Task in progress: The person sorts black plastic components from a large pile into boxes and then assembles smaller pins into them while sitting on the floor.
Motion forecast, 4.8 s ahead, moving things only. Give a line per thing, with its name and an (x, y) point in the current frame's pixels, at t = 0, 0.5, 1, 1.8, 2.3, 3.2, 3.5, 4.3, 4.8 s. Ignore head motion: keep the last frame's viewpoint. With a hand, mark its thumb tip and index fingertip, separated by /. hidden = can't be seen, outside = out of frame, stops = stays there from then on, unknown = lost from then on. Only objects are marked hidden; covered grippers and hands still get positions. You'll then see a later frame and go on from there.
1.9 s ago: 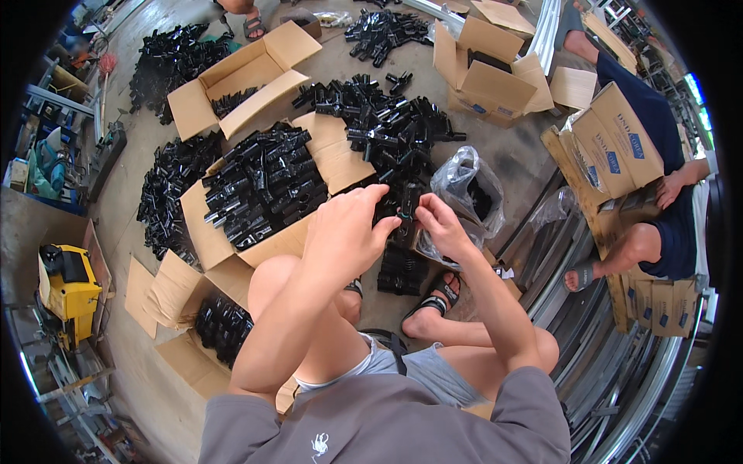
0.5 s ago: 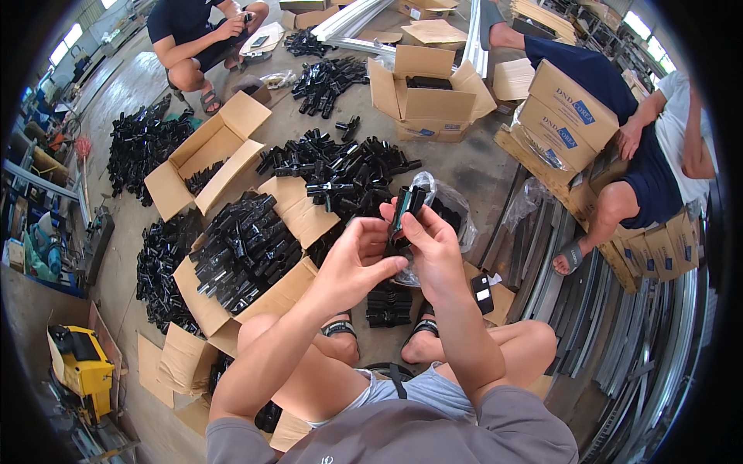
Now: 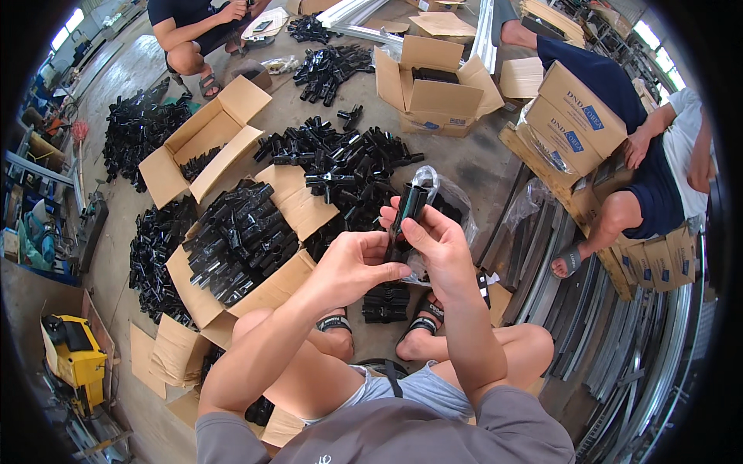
black pipe joint assembly: (405, 220) (403, 224) (377, 225) (384, 246) (385, 236) (373, 244) (375, 238) (388, 231) (390, 226)
small black bolt: hidden hidden hidden hidden (441, 213) (375, 241) (376, 233) hidden hidden
left hand: (408, 270)/(400, 263) (401, 273)/(398, 261) (357, 256)/(356, 228) (357, 264)/(358, 250) (353, 259)/(352, 248) (349, 260)/(349, 253) (350, 261)/(349, 251) (372, 266)/(392, 209) (375, 260)/(391, 207)
right hand: (406, 220)/(396, 202) (403, 225)/(394, 202) (453, 212)/(454, 212) (442, 212)/(446, 210) (443, 209)/(446, 207) (389, 245)/(385, 241) (391, 241)/(386, 230) (413, 219)/(412, 190) (416, 213)/(414, 187)

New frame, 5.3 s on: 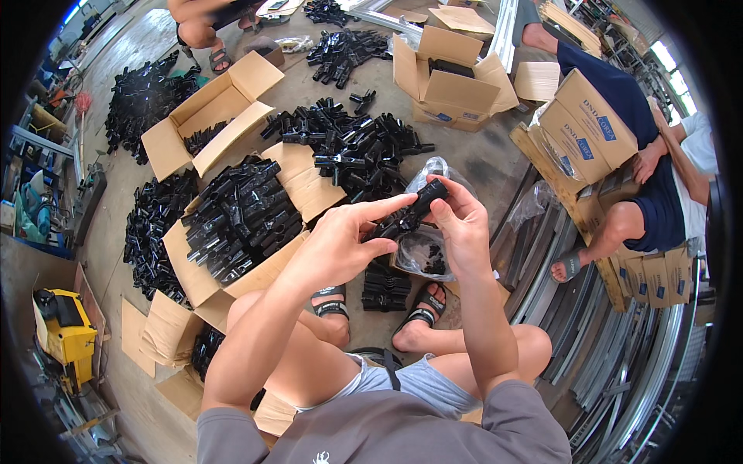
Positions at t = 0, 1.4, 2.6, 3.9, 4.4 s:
black pipe joint assembly: (406, 215) (398, 176) (396, 190) (411, 197) (411, 199)
small black nut: hidden (433, 229) (419, 182) hidden hidden
left hand: (389, 248)/(414, 193) (395, 217)/(377, 156) (391, 241)/(379, 168) (401, 250)/(396, 177) (403, 251)/(398, 178)
right hand: (433, 200)/(430, 178) (432, 228)/(438, 228) (418, 189)/(425, 174) (434, 182)/(428, 206) (429, 194)/(427, 197)

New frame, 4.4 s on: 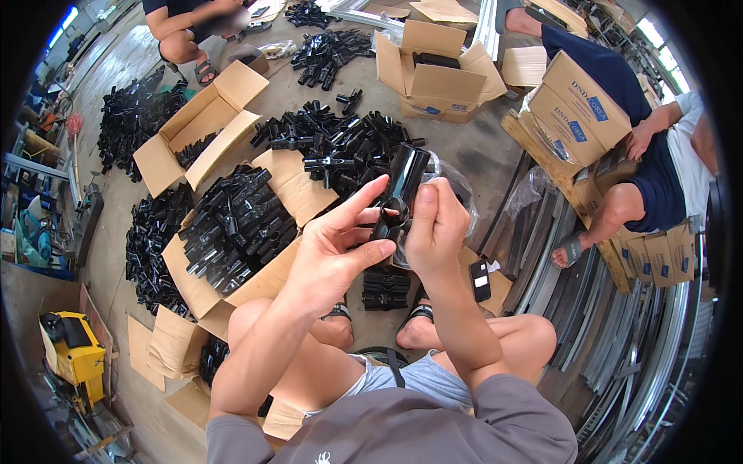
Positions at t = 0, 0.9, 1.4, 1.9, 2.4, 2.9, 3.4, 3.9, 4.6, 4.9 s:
black pipe joint assembly: (398, 197) (402, 203) (401, 214) (393, 204) (382, 206) (371, 235) (362, 184) (326, 163) (335, 165) (349, 167)
small black bolt: hidden hidden hidden hidden (425, 157) (365, 224) hidden hidden hidden hidden
left hand: (393, 251)/(383, 178) (391, 255)/(387, 187) (377, 257)/(390, 203) (366, 240)/(366, 164) (361, 240)/(351, 163) (366, 248)/(354, 169) (356, 224)/(342, 181) (325, 192)/(333, 175) (337, 197)/(342, 181) (349, 197)/(353, 180)
right hand: (416, 191)/(414, 194) (427, 190)/(419, 206) (475, 158)/(454, 178) (454, 211)/(453, 210) (439, 158)/(432, 146) (384, 233)/(375, 228) (440, 164)/(442, 165) (433, 254)/(433, 253) (431, 259)/(431, 257) (434, 260)/(436, 257)

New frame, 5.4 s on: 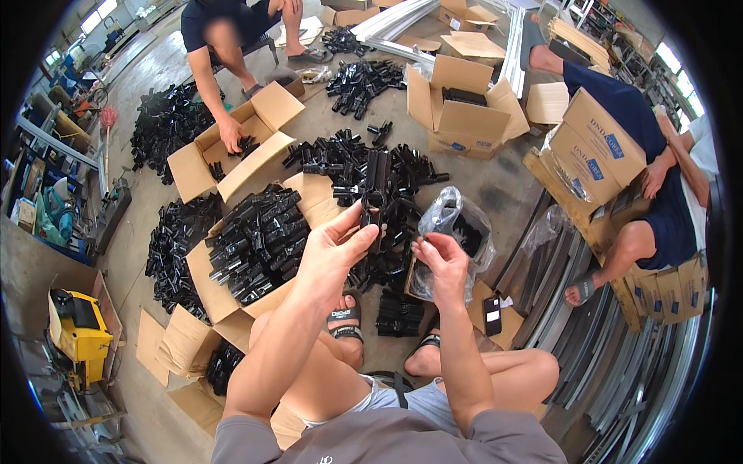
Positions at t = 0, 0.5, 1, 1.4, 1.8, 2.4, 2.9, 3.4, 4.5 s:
black pipe joint assembly: (375, 195) (375, 197) (375, 197) (377, 197) (378, 198) (380, 198) (391, 204) (389, 204) (403, 206)
small black nut: (418, 239) (387, 225) (383, 226) (385, 224) (385, 225) hidden hidden hidden hidden
left hand: (371, 228)/(374, 210) (372, 230)/(370, 205) (376, 233)/(365, 200) (377, 231)/(364, 197) (377, 233)/(371, 205) (379, 235)/(367, 199) (388, 240)/(377, 205) (384, 241)/(376, 207) (395, 245)/(383, 207)
right hand: (426, 243)/(426, 235) (395, 233)/(395, 220) (392, 230)/(390, 219) (389, 232)/(389, 217) (389, 231)/(389, 218) (393, 231)/(393, 225) (400, 230)/(401, 237) (393, 230)/(396, 233) (407, 228)/(403, 236)

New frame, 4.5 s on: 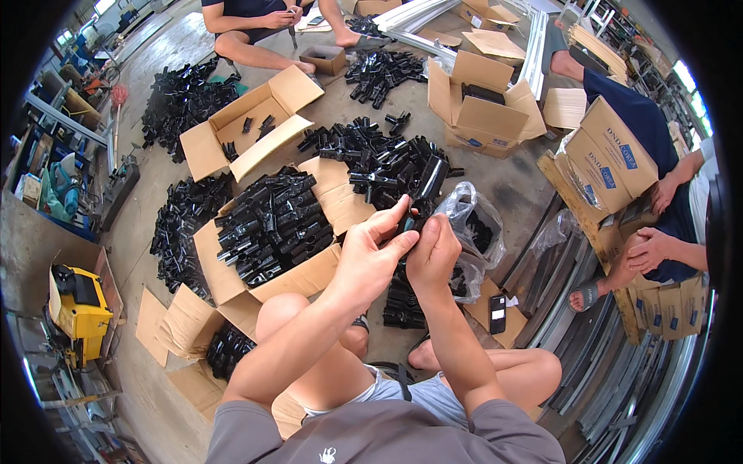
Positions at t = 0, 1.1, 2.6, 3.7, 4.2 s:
black pipe joint assembly: (425, 195) (278, 380) hidden hidden hidden
left hand: (415, 233)/(405, 194) (274, 396)/(270, 382) (253, 310)/(253, 302) (262, 310)/(260, 301) (271, 288)/(266, 271)
right hand: (428, 218)/(422, 225) (436, 248)/(433, 263) (412, 300)/(414, 297) (411, 300)/(414, 298) (418, 270)/(420, 267)

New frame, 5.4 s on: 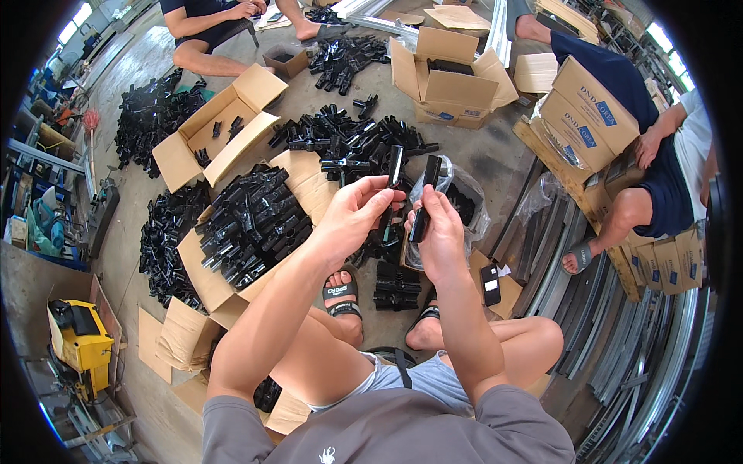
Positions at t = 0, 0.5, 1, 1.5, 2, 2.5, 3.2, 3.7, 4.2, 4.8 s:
black pipe joint half: (391, 186) (407, 186) (411, 205) (417, 212) (434, 212) (434, 215) (393, 222) (396, 225) (404, 221) (404, 232)
black pipe joint half: (426, 195) (417, 192) (417, 211) (424, 212) (440, 211) (439, 214) (394, 218) (396, 221) (404, 216) (404, 227)
small black bolt: hidden hidden hidden hidden hidden hidden hidden hidden (437, 174) (408, 222)
left hand: (391, 189)/(398, 184) (410, 194)/(410, 180) (420, 222)/(405, 187) (421, 244)/(406, 209) (436, 250)/(432, 237) (435, 256)/(432, 242) (373, 241)/(371, 225) (379, 244)/(374, 228) (373, 239)/(374, 220) (376, 243)/(379, 227)
right hand: (431, 189)/(421, 194) (425, 187)/(416, 187) (419, 194)/(403, 198) (439, 194)/(424, 196) (455, 195)/(446, 187) (443, 206)/(439, 191) (465, 208)/(466, 205) (455, 210)/(453, 212) (442, 178)/(441, 173) (417, 226)/(416, 219)

